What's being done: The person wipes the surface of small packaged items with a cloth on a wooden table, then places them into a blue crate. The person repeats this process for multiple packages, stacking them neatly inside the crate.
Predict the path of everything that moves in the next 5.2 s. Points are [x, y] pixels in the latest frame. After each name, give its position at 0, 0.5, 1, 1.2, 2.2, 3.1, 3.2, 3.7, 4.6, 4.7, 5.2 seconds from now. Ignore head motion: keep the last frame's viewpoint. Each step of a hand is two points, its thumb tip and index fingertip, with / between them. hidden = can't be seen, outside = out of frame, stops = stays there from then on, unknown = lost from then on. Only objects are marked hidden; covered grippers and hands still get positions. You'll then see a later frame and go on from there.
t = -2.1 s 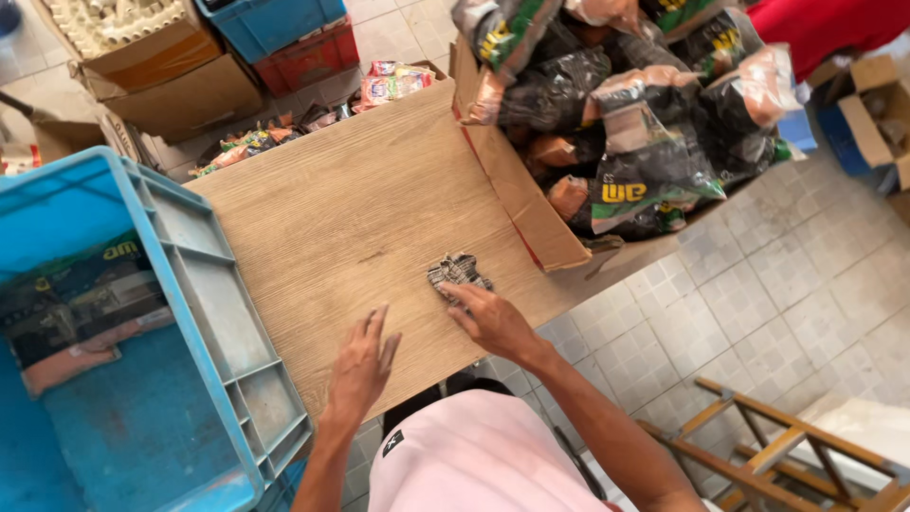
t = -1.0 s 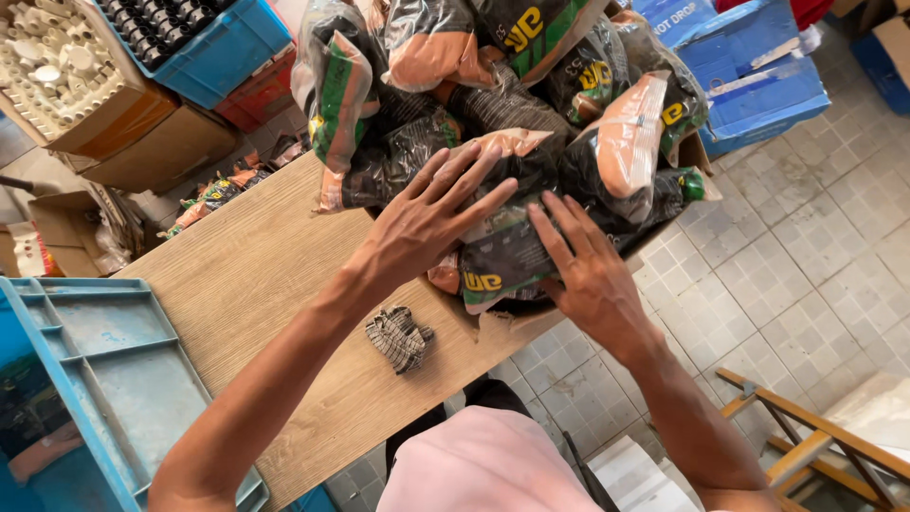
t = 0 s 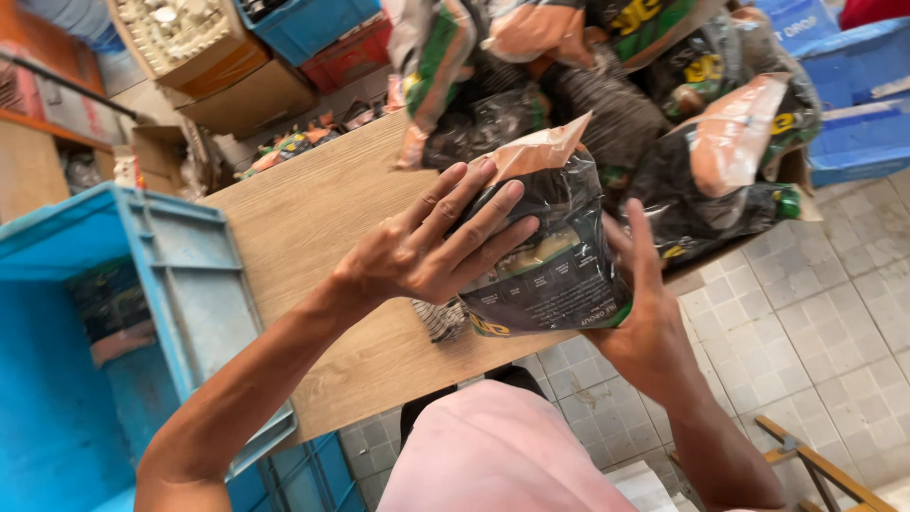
black and green powder packet: [540, 235] [365, 309] [352, 316] [366, 315] [365, 327] stops
left hand: [503, 246]/[537, 225] [334, 293]/[354, 282] [354, 341]/[345, 273] [361, 319]/[361, 293] [375, 362]/[376, 340] [361, 337]/[354, 315] [359, 339]/[354, 318] [361, 355]/[344, 333] [346, 337]/[348, 313] [353, 335]/[350, 313] [348, 343]/[353, 317]
right hand: [556, 311]/[634, 205] [380, 332]/[390, 302] [355, 335]/[358, 316] [375, 328]/[378, 316] [391, 331]/[401, 308] [363, 343]/[353, 324] [363, 352]/[353, 331] [368, 365]/[364, 337] [353, 361]/[348, 334] stops

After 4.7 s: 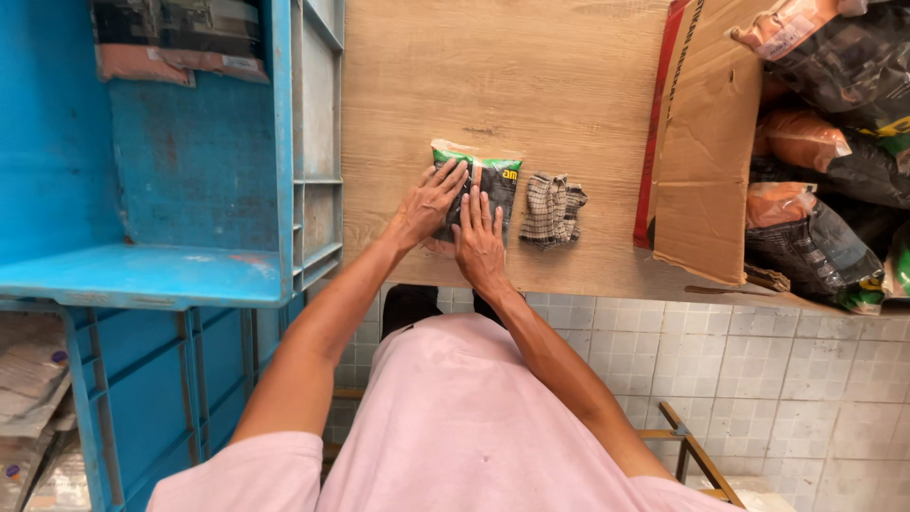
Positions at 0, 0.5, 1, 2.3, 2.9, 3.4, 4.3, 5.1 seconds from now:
left hand: [458, 198]/[468, 173] [451, 204]/[474, 180] [449, 202]/[475, 177] [456, 193]/[465, 164] [455, 196]/[466, 170] [444, 208]/[459, 183] [453, 233]/[456, 188] [463, 236]/[460, 191]
right hand: [452, 224]/[463, 194] [451, 225]/[456, 197] [455, 215]/[469, 187] [470, 192]/[478, 163] [478, 201]/[489, 177] [474, 219]/[486, 194] [476, 237]/[490, 201] [476, 238]/[489, 193]

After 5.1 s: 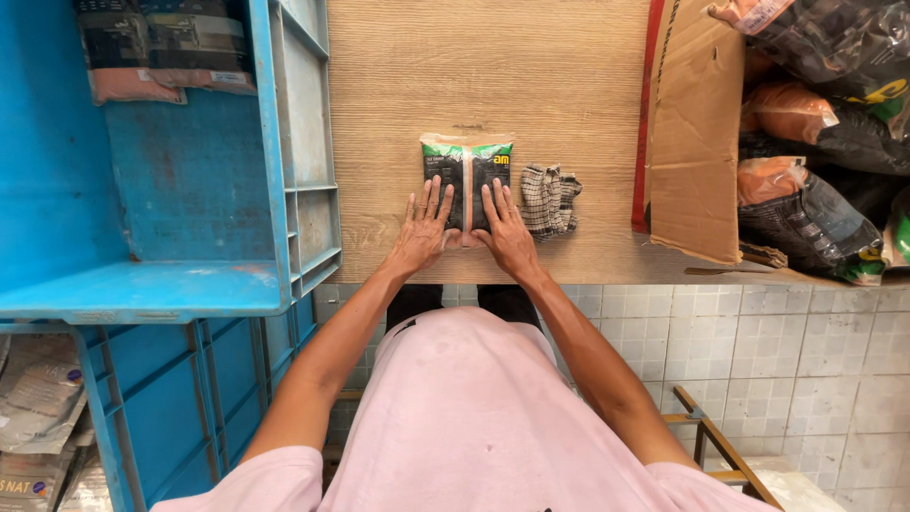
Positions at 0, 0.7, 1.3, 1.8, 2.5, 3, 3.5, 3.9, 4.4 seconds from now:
checkered cloth: [549, 201] [549, 201] [541, 189] [493, 156] [501, 140] [506, 146] [481, 152] [453, 149] [473, 147]
left hand: [458, 232]/[453, 188] [450, 222]/[471, 178] [475, 214]/[464, 167] [468, 223]/[463, 166] [469, 223]/[462, 167] [470, 225]/[462, 168] [468, 224]/[460, 173] [459, 216]/[460, 178] [469, 223]/[462, 171]
right hand: [471, 233]/[481, 188] [471, 218]/[469, 192] [535, 203]/[541, 184] [477, 170]/[488, 147] [485, 147]/[496, 133] [483, 143]/[493, 131] [444, 151]/[467, 142] [433, 155]/[436, 143] [456, 156]/[453, 136]

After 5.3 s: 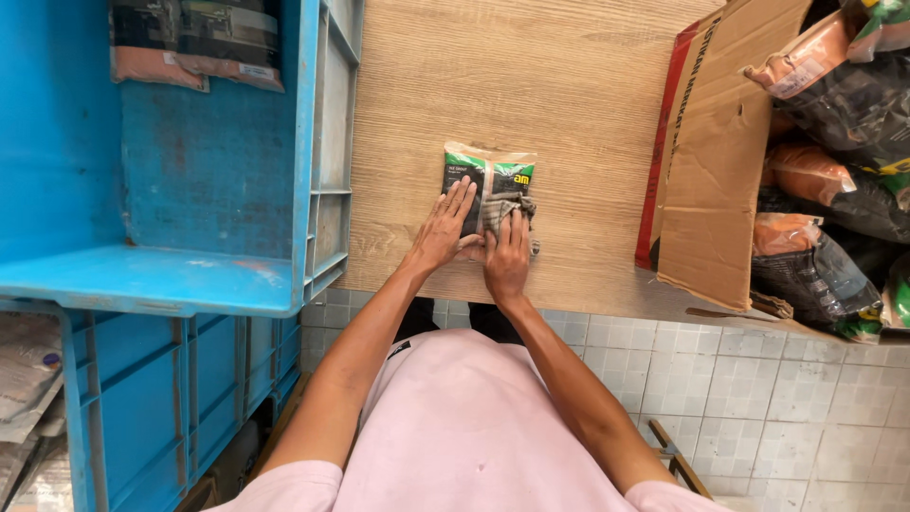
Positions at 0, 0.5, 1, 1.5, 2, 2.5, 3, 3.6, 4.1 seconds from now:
checkered cloth: [509, 219] [500, 209] [497, 178] [497, 219] [473, 233] [479, 234] [475, 259] [523, 226] [518, 245]
left hand: [481, 242]/[476, 187] [478, 244]/[443, 180] [462, 254]/[440, 196] [432, 229]/[437, 189] [440, 200]/[470, 167] [436, 196]/[468, 167] [457, 196]/[468, 167] [475, 213]/[468, 165] [476, 213]/[469, 164]
right hand: [487, 231]/[505, 214] [480, 222]/[488, 203] [470, 187]/[470, 168] [484, 239]/[480, 221] [448, 254]/[446, 245] [460, 257]/[457, 249] [462, 270]/[455, 265] [504, 238]/[517, 221] [500, 263]/[511, 244]

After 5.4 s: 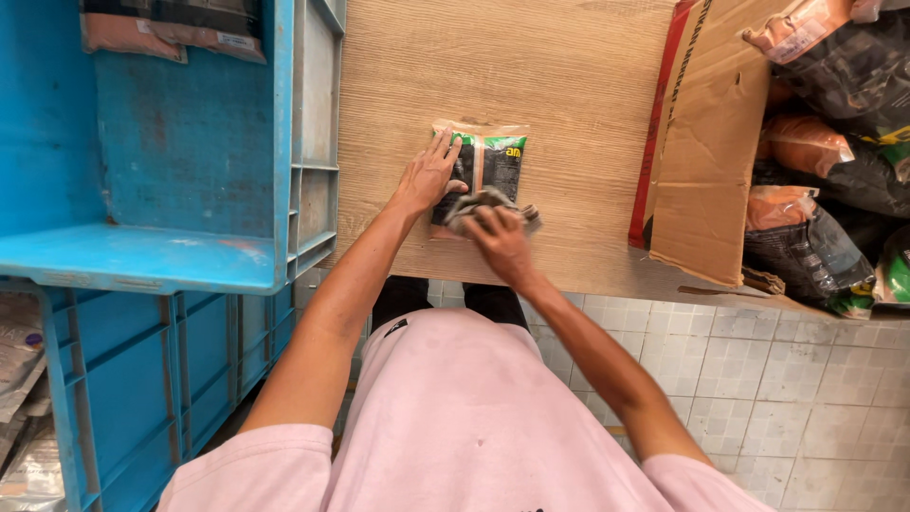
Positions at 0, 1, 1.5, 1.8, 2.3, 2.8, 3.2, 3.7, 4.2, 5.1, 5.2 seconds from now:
black and green powder packet: [476, 182] [475, 182] [474, 183] [472, 181] [476, 177] [475, 180] [527, 185] [468, 185] stops
checkered cloth: [491, 213] [515, 200] [522, 154] [530, 207] [566, 212] stops
left hand: [465, 191]/[459, 141] [463, 189]/[459, 139] [463, 189]/[459, 140] [458, 188]/[454, 159] [487, 193]/[524, 187] [511, 195]/[513, 197] [536, 203]/[534, 205] [418, 193]/[438, 181] [458, 189]/[471, 160] [468, 208]/[448, 162] [469, 206]/[450, 160]
right hand: [470, 232]/[464, 220] [512, 213]/[510, 198] [495, 152]/[511, 137] [523, 214]/[530, 199] [486, 214]/[514, 206] [475, 209]/[491, 206] [505, 226]/[517, 218] [477, 214]/[508, 197] [454, 205]/[467, 170] [468, 212]/[486, 180] [469, 211]/[485, 178]

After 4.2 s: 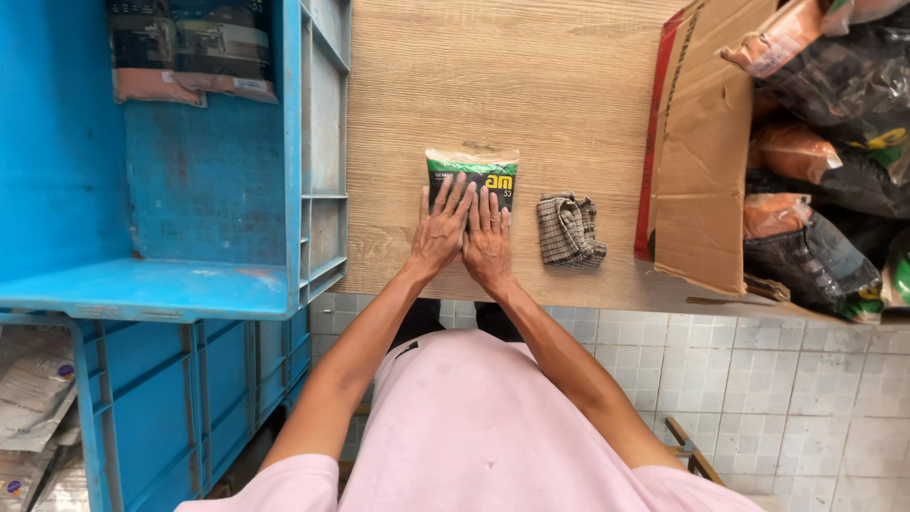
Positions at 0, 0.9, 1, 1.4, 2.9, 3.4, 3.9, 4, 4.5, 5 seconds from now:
checkered cloth: [569, 230] [569, 230] [569, 230] [571, 231] [499, 177] [465, 167] [471, 166] [504, 165] [489, 189] [481, 180]
left hand: [465, 214]/[476, 186] [476, 231]/[454, 188] [477, 229]/[456, 186] [478, 229]/[466, 189] [482, 252]/[459, 194] [474, 264]/[457, 203] [475, 262]/[456, 203] [483, 247]/[458, 192] [481, 251]/[457, 197] [471, 260]/[472, 230]
right hand: [461, 229]/[473, 195] [476, 235]/[491, 204] [476, 235]/[491, 202] [560, 230]/[579, 206] [474, 188]/[459, 163] [441, 179]/[432, 162] [443, 183]/[432, 167] [479, 182]/[467, 168] [464, 212]/[454, 194] [461, 202]/[439, 187]

